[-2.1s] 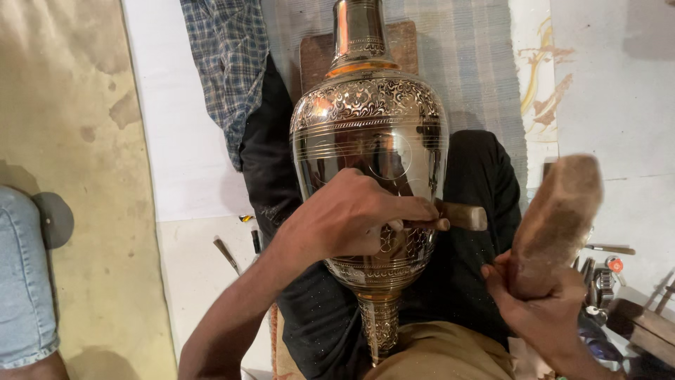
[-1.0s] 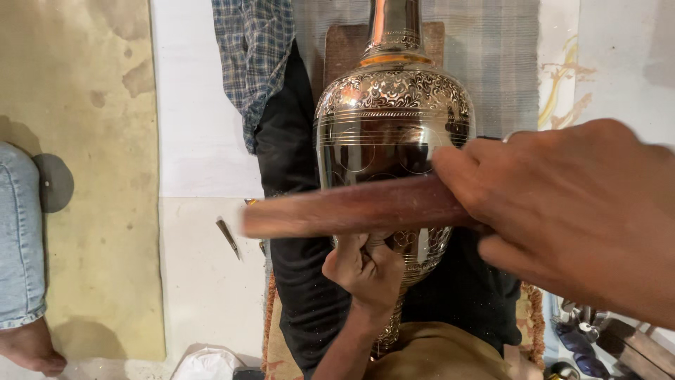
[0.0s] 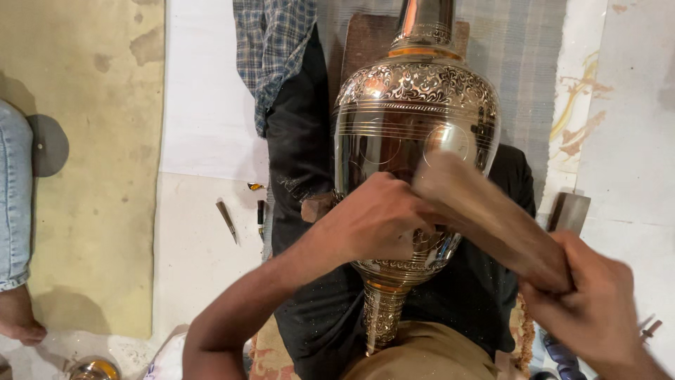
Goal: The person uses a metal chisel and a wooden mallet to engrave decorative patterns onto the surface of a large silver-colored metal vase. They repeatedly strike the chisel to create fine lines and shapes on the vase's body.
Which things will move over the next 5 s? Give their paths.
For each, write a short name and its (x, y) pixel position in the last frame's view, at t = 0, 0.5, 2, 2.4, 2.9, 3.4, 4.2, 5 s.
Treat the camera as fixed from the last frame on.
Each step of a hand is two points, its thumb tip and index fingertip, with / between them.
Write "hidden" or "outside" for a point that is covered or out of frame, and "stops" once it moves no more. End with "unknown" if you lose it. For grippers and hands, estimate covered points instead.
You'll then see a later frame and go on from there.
wooden mallet stick: (494, 224) (518, 306) (441, 171) (361, 182) (390, 209) (479, 183) (492, 275) (480, 161)
metal engraving chisel: (433, 243) (453, 265) (418, 215) (423, 215) (429, 215) (435, 215) (452, 265) (425, 214)
left hand: (409, 224)/(466, 222) (423, 240)/(464, 259) (393, 223)/(413, 198) (388, 235)/(397, 212) (388, 232)/(406, 218) (391, 232)/(419, 213) (415, 245)/(462, 264) (398, 221)/(422, 202)
right hand: (529, 284)/(536, 255) (472, 297)/(482, 308) (541, 265)/(536, 229) (527, 250)/(516, 211) (529, 238)/(521, 211) (509, 242)/(519, 214) (481, 307)/(503, 290) (499, 241)/(514, 218)

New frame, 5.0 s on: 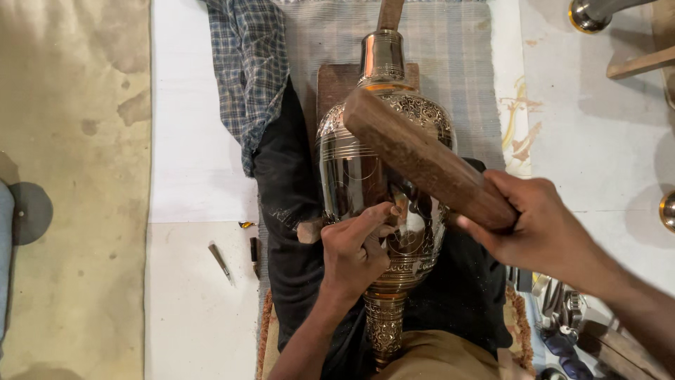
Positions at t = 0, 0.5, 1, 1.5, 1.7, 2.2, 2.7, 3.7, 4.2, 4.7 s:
wooden mallet stick: (430, 160) (385, 198) (369, 204) (346, 224) (350, 224) (385, 200) (497, 256) (381, 172) (385, 215) (476, 238)
metal engraving chisel: (393, 212) hidden hidden hidden hidden hidden (426, 240) (378, 225) (400, 224) (423, 223)
left hand: (371, 223)/(388, 202) (374, 220)/(383, 213) (369, 227)/(372, 217) (363, 241)/(361, 236) (363, 246)/(369, 237) (366, 238)/(385, 225) (381, 238)/(425, 238) (364, 234)/(372, 217) (364, 235)/(373, 224) (393, 233)/(423, 213)
right hand: (458, 226)/(467, 204) (506, 225)/(500, 207) (488, 226)/(477, 203) (464, 222)/(458, 197) (451, 229)/(446, 194) (493, 251)/(483, 228) (476, 277)/(490, 252) (459, 230)/(450, 201) (501, 224)/(489, 201) (434, 293)/(446, 284)

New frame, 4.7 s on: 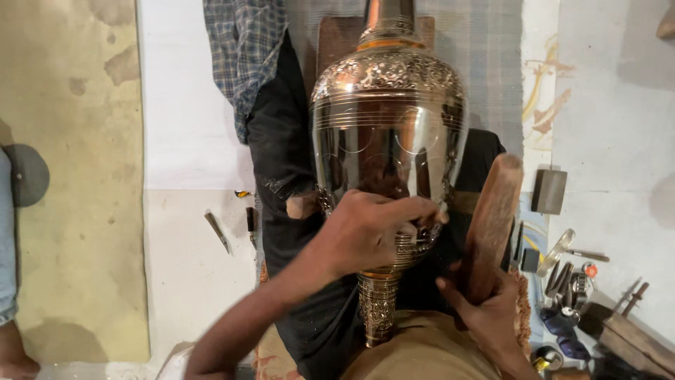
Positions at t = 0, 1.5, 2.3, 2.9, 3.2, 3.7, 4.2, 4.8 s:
wooden mallet stick: (491, 227) (491, 238) (348, 202) (513, 223) (494, 300) (503, 285) (461, 254) (514, 266)
metal engraving chisel: (435, 218) (405, 215) (424, 228) (438, 236) (441, 259) (470, 233) (445, 242) (442, 241)
left hand: (399, 227)/(435, 208) (378, 215)/(412, 195) (369, 233)/(380, 224) (391, 233)/(435, 225) (425, 244)/(444, 251) (423, 233)/(482, 227) (400, 215)/(458, 238) (392, 220)/(448, 226)
right hand: (441, 283)/(455, 273) (475, 282)/(492, 265) (488, 239)/(480, 212) (484, 277)/(497, 265) (453, 298)/(474, 295) (443, 290)/(457, 285) (437, 289)/(447, 276) (475, 287)/(490, 284)

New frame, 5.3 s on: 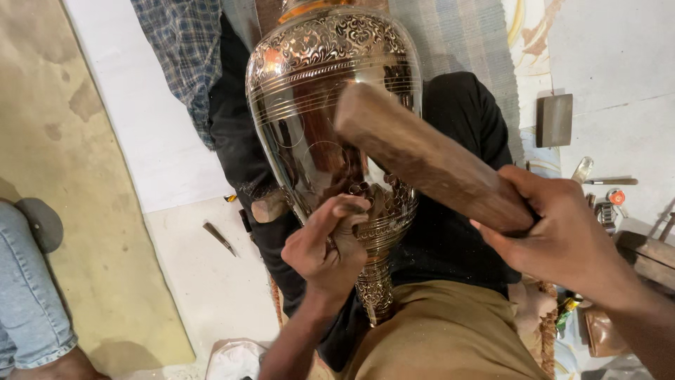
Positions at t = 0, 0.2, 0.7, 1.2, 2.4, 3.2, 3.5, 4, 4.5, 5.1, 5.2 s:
wooden mallet stick: (432, 160) (367, 172) (343, 212) (427, 164) (459, 217) (440, 174) (387, 182) (351, 225) (346, 197) (389, 193) (398, 182)
metal engraving chisel: (351, 209) (343, 213) (371, 206) (398, 199) (422, 212) (403, 194) hidden hidden hidden hidden hidden
left hand: (339, 206)/(347, 188) (335, 215)/(335, 202) (341, 220)/(349, 208) (355, 221)/(379, 198) (370, 195)/(434, 199) (364, 221)/(384, 197) (351, 215)/(363, 180) (354, 218)/(350, 205) (351, 225)/(362, 203) (360, 220)/(379, 203) (362, 217)/(385, 199)
right hand: (484, 231)/(486, 211) (469, 225)/(451, 174) (478, 226)/(466, 182) (481, 230)/(493, 212) (441, 259)/(454, 249) (479, 237)/(490, 218) (516, 231)/(506, 191) (474, 236)/(439, 171) (501, 208)/(481, 154) (495, 231)/(488, 194) (492, 236)/(487, 214)

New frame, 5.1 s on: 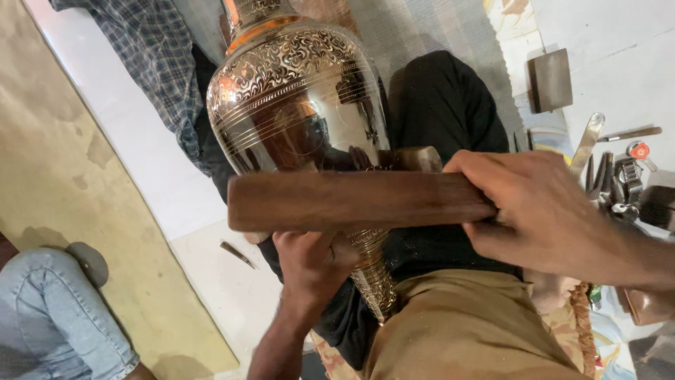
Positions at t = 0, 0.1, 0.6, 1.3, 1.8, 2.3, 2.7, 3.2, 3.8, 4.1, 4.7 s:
wooden mallet stick: (359, 201) (371, 185) (454, 198) (490, 207) (403, 188) (333, 195) (289, 217) (295, 239) (352, 188) (395, 130) (499, 169)
metal engraving chisel: hidden hidden (390, 218) (399, 208) hidden hidden hidden hidden hidden (373, 181) (331, 189)
left hand: (333, 232)/(346, 214) (333, 229)/(350, 210) (343, 228)/(365, 210) (355, 198)/(403, 198) (334, 216)/(364, 194) (333, 233)/(331, 208) (330, 227)/(315, 215) (348, 222)/(328, 207) (345, 217)/(350, 199) (351, 224)/(356, 191) (344, 191)/(340, 165)
right hand: (475, 225)/(461, 188) (475, 229)/(467, 206) (463, 243)/(464, 212) (453, 249)/(466, 238) (483, 233)/(476, 197) (479, 202)/(465, 163) (450, 206)/(411, 175) (433, 230)/(400, 173) (479, 202)/(459, 170) (459, 205)/(464, 183) (468, 231)/(469, 199)

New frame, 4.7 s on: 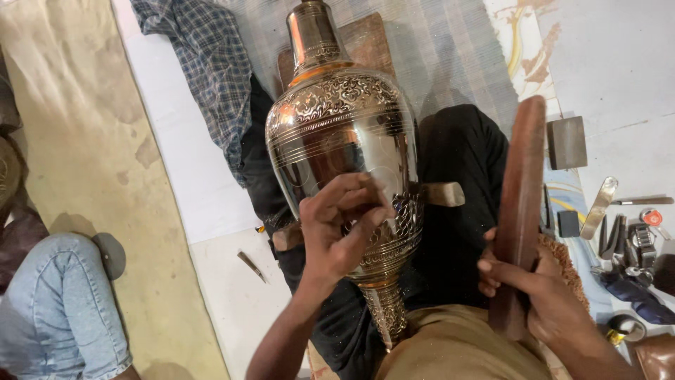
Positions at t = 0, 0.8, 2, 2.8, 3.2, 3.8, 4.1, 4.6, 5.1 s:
wooden mallet stick: (520, 211) (474, 215) (440, 180) (301, 213) (313, 206) (303, 185) (381, 203) (388, 161) (479, 201)
metal engraving chisel: (369, 203) (428, 223) (387, 207) hidden hidden hidden hidden (380, 196) (406, 201)
left hand: (380, 206)/(380, 183) (388, 217)/(443, 214) (360, 226)/(385, 195) (354, 236)/(354, 214) (356, 218)/(346, 202) (358, 226)/(355, 199) (390, 221)/(394, 204) (364, 220)/(373, 187) (368, 221)/(407, 194)
right hand: (486, 267)/(489, 237) (457, 270)/(471, 256) (494, 236)/(492, 208) (436, 218)/(419, 184) (448, 217)/(416, 174) (443, 211)/(436, 172) (498, 216)/(491, 184) (444, 219)/(439, 173) (494, 267)/(506, 211)

